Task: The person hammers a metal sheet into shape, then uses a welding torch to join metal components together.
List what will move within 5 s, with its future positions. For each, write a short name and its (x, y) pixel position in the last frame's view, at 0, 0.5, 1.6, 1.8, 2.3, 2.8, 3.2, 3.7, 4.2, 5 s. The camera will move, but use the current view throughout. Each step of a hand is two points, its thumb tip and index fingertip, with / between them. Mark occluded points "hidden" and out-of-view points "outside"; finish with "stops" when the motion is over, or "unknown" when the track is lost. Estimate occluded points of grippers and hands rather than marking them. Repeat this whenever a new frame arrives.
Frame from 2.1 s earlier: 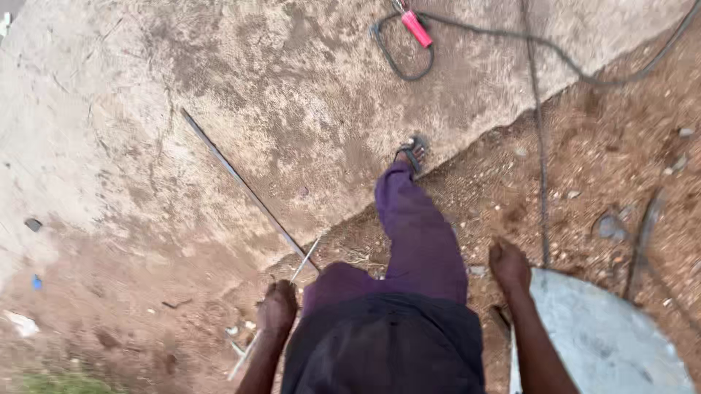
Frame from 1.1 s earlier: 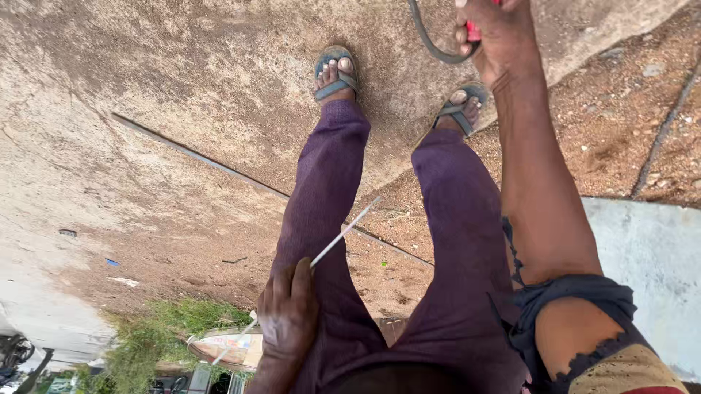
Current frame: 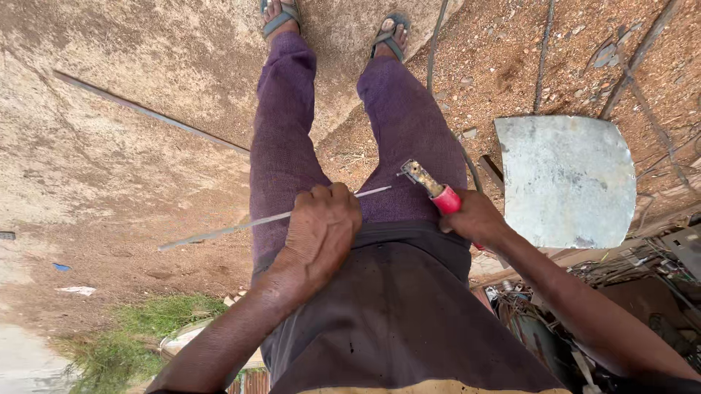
red-handled welding electrode holder: (440, 195) (434, 190) (454, 356) (473, 393) outside (497, 342) (487, 320) (481, 319) (476, 313) (475, 316)
thin grey welding rod: (276, 218) (275, 194) (456, 243) (506, 262) (506, 299) (506, 318) (513, 294) (513, 280) (515, 276) (509, 279)
left hand: (334, 214)/(334, 211) (318, 176)/(316, 178) (447, 261)/(467, 258) (512, 304)/(531, 304) (472, 304)/(477, 300) (495, 243)/(504, 237) (494, 236)/(509, 229) (490, 238)/(504, 229) stops
right hand: (447, 229)/(449, 210) (433, 218)/(437, 189) (405, 376)/(430, 319) outside/(443, 359) outside (481, 332)/(483, 339) (478, 319)/(485, 323) (475, 319)/(469, 307) (467, 314)/(471, 312) (466, 316)/(469, 314)

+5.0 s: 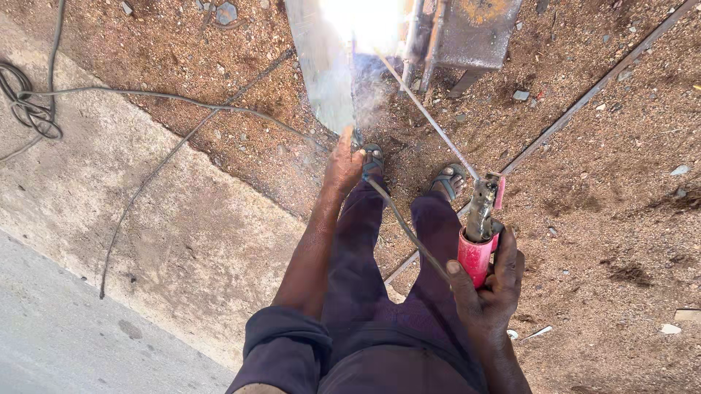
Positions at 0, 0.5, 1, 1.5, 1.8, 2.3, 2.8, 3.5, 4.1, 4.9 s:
red-handled welding electrode holder: (479, 235) (478, 234) (479, 233) (485, 230) (484, 232) (497, 275) (486, 264) (488, 257) stops
thin grey welding rod: (423, 109) (413, 102) (415, 103) (421, 107) (417, 104) (458, 175) (425, 143) stops
left hand: (364, 147)/(349, 119) (364, 146)/(351, 117) (364, 150)/(351, 121) (368, 149)/(355, 119) (369, 150)/(355, 120) (402, 198)/(394, 172) (475, 299)/(478, 250) (481, 300)/(484, 253) (485, 294)/(486, 248) (484, 294)/(484, 249)
right hand: (451, 263)/(506, 228) (453, 263)/(508, 229) (455, 262)/(511, 228) (462, 260)/(514, 225) (460, 259)/(516, 225) (472, 305)/(527, 270) (463, 292)/(512, 261) (464, 287)/(514, 254) (468, 280)/(516, 250) (470, 282)/(516, 252)

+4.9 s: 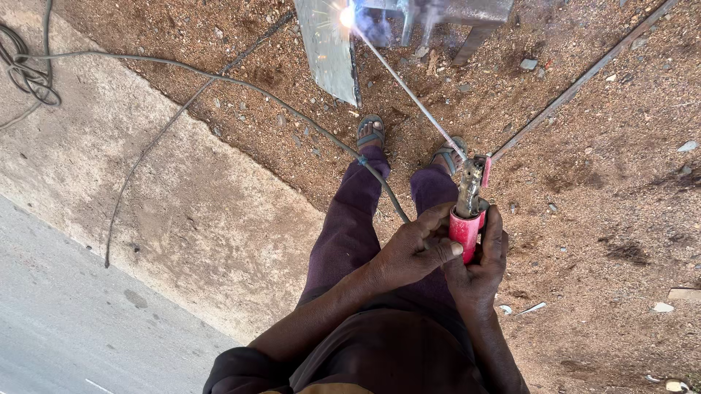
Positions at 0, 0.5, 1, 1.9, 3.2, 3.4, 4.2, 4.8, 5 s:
red-handled welding electrode holder: (469, 212) (469, 213) (493, 248) (456, 249) (453, 239) (453, 240) (451, 242) (455, 278) (448, 279)
thin grey welding rod: (411, 93) (409, 94) (467, 152) (423, 143) (403, 125) (402, 125) (402, 130) (432, 192) (421, 188)
left hand: (459, 248)/(463, 205) (461, 249)/(465, 205) (481, 297)/(479, 244) (443, 298)/(445, 249) (442, 291)/(447, 247) (442, 293)/(446, 245) (442, 294)/(445, 243) (444, 327)/(447, 281) (440, 323)/(443, 281)
right hand: (449, 239)/(496, 210) (451, 240)/(498, 210) (464, 275)/(519, 246) (430, 277)/(479, 249) (427, 266)/(474, 239) (426, 267)/(473, 239) (426, 269)/(475, 242) (431, 303)/(478, 280) (424, 300)/(469, 278)

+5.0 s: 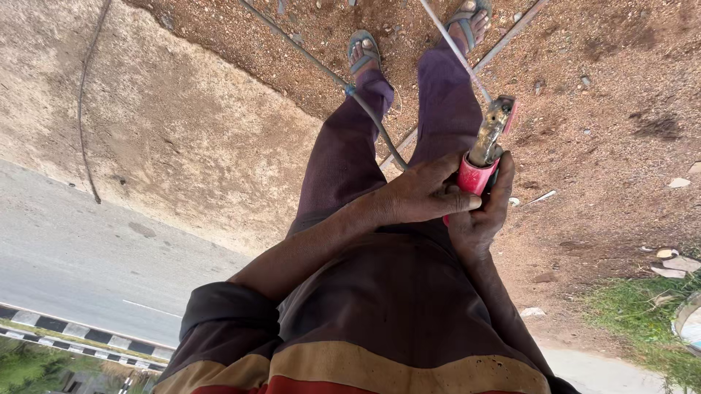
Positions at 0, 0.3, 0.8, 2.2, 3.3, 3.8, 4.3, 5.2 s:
red-handled welding electrode holder: (482, 159) (479, 160) (471, 154) (472, 151) (468, 151) (468, 151) (471, 151) (520, 168)
thin grey welding rod: (451, 44) (448, 47) (421, 23) (422, 25) (416, 23) (417, 25) (421, 23) outside
left hand: (478, 206)/(476, 162) (473, 205)/(469, 163) (468, 201)/(467, 163) (469, 199)/(472, 158) (465, 197)/(466, 161) (466, 198)/(467, 160) (470, 196)/(468, 159) (393, 175)/(402, 134)
right hand: (454, 186)/(508, 154) (450, 185)/(502, 155) (447, 180)/(494, 151) (450, 180)/(496, 149) (448, 180)/(493, 149) (447, 181)/(495, 148) (450, 179)/(498, 148) (495, 186)/(525, 160)

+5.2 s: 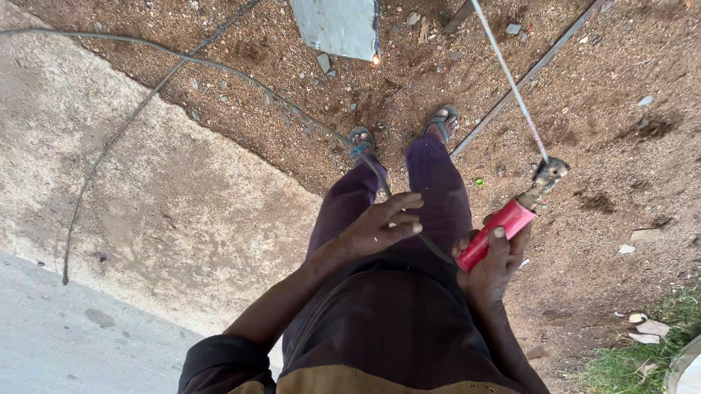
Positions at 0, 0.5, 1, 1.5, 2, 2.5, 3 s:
red-handled welding electrode holder: (513, 216) (508, 200) (504, 201) (470, 79) (645, 74) outside hidden
thin grey welding rod: (508, 77) (530, 73) (587, 56) outside outside hidden hidden
left hand: (414, 225)/(415, 195) (291, 191)/(290, 174) (277, 113)/(280, 96) (296, 95)/(307, 82) (251, 94)/(256, 99) outside outside
right hand: (497, 229)/(514, 211) (501, 206)/(499, 201) (492, 194)/(497, 194) (441, 101)/(450, 85) (644, 109)/(597, 74) outside unknown

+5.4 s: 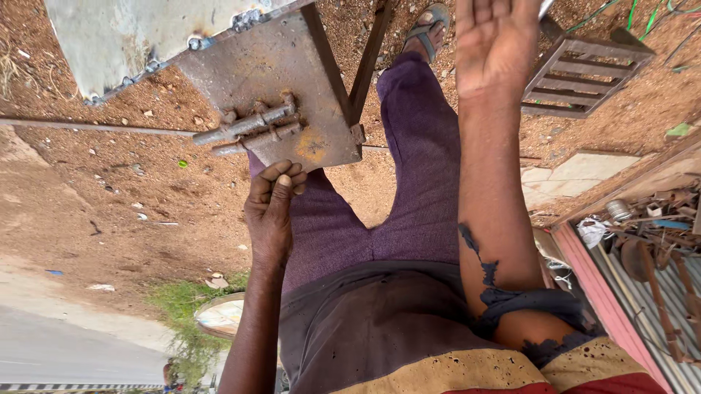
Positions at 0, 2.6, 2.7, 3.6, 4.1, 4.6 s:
red-handled welding electrode holder: hidden outside outside outside outside (670, 31)
left hand: (285, 178)/(288, 163) (436, 186)/(439, 172) (432, 182)/(436, 169) (419, 162)/(418, 155) (430, 150)/(426, 144) (440, 141)/(438, 134)

